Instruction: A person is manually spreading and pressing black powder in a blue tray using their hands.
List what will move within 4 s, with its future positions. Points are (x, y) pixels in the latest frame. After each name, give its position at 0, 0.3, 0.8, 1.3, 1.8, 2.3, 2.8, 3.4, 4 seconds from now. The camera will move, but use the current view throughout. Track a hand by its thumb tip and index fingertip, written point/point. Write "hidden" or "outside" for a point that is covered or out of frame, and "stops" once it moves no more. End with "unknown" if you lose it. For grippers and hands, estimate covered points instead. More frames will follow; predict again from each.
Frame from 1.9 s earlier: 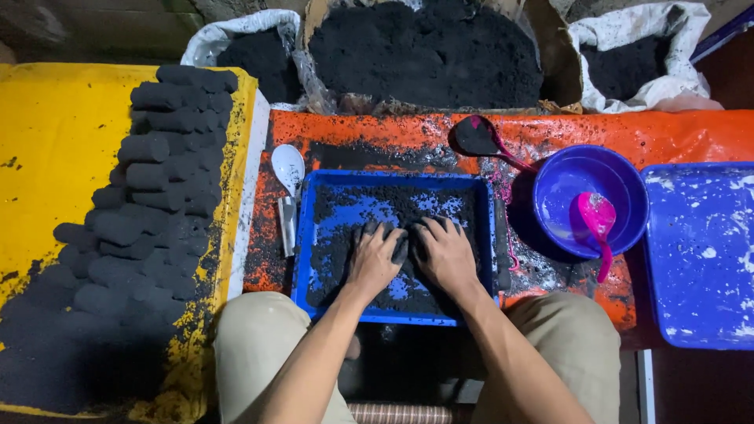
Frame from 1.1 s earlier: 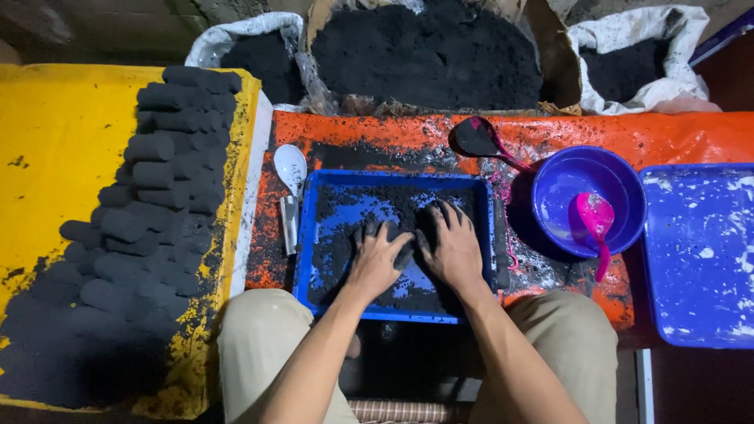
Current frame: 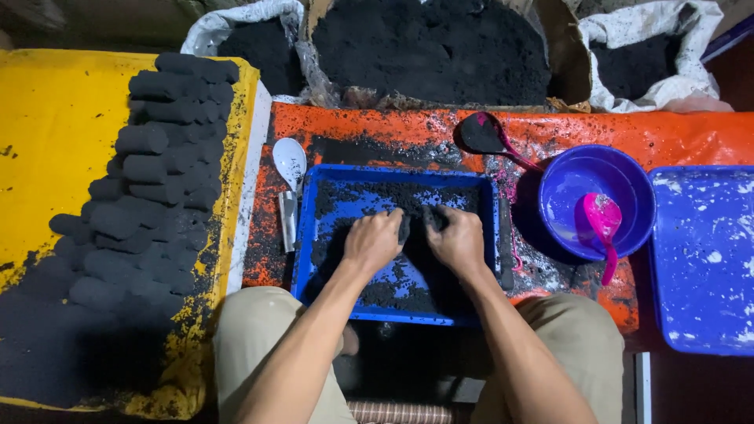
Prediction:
left hand: (396, 239)/(399, 216) (395, 237)/(406, 205) (376, 231)/(405, 203) (373, 225)/(389, 177) (370, 220)/(385, 178) (367, 208)/(379, 162) (370, 203)/(379, 177) (362, 210)/(372, 191) (357, 218)/(374, 194)
right hand: (425, 229)/(428, 213) (426, 209)/(450, 190) (418, 212)/(426, 209) (423, 207)/(424, 183) (442, 193)/(439, 196) (439, 216)/(432, 195) (439, 204)/(434, 206) (444, 208)/(450, 198) (360, 289)/(356, 251)

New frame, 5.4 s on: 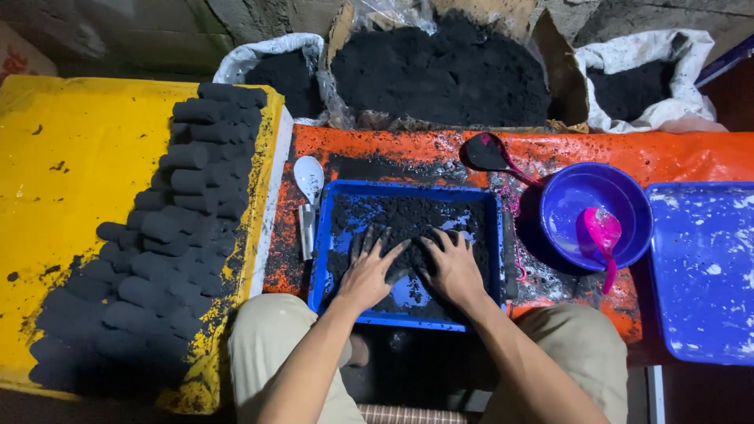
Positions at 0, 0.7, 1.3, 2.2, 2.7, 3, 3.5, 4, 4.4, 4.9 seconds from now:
damp black powder mixture: (406, 250) (412, 244) (410, 243) (409, 248) (409, 249) (415, 253) (415, 250) (416, 253) (410, 252) (392, 256)
left hand: (399, 274)/(412, 237) (408, 277)/(419, 243) (408, 277)/(412, 251) (400, 278)/(411, 237) (400, 267)/(403, 249) (389, 252)/(392, 230) (376, 227)/(373, 236) (381, 251)/(394, 222) (384, 253)/(390, 242) (344, 220)/(331, 196)
right hand: (425, 273)/(422, 240) (378, 273)/(375, 251) (377, 260)/(380, 234) (425, 268)/(424, 234) (437, 255)/(441, 241) (463, 249)/(460, 225) (465, 233)/(469, 208) (444, 250)/(444, 221) (446, 219)/(472, 209) (406, 241)/(424, 220)

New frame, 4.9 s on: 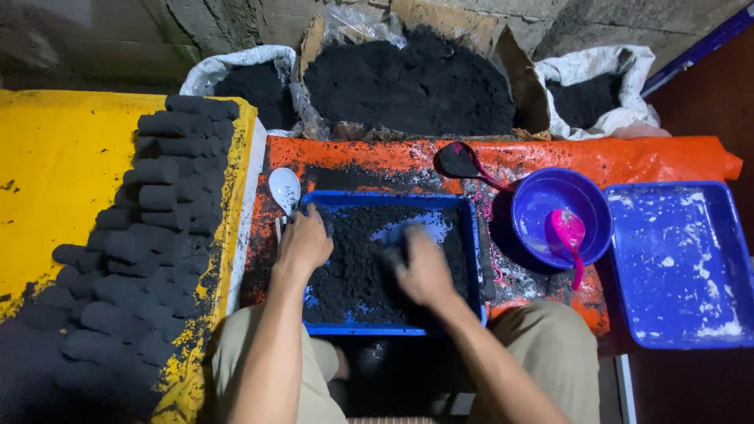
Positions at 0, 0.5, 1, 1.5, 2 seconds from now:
left hand: (323, 232)/(308, 209) (317, 230)/(302, 209) (323, 233)/(304, 208) (307, 227)/(302, 211) (304, 229)/(303, 205)
right hand: (386, 250)/(402, 228) (400, 262)/(446, 239) (382, 261)/(431, 241) (408, 222)/(442, 213) (408, 218)/(451, 203)

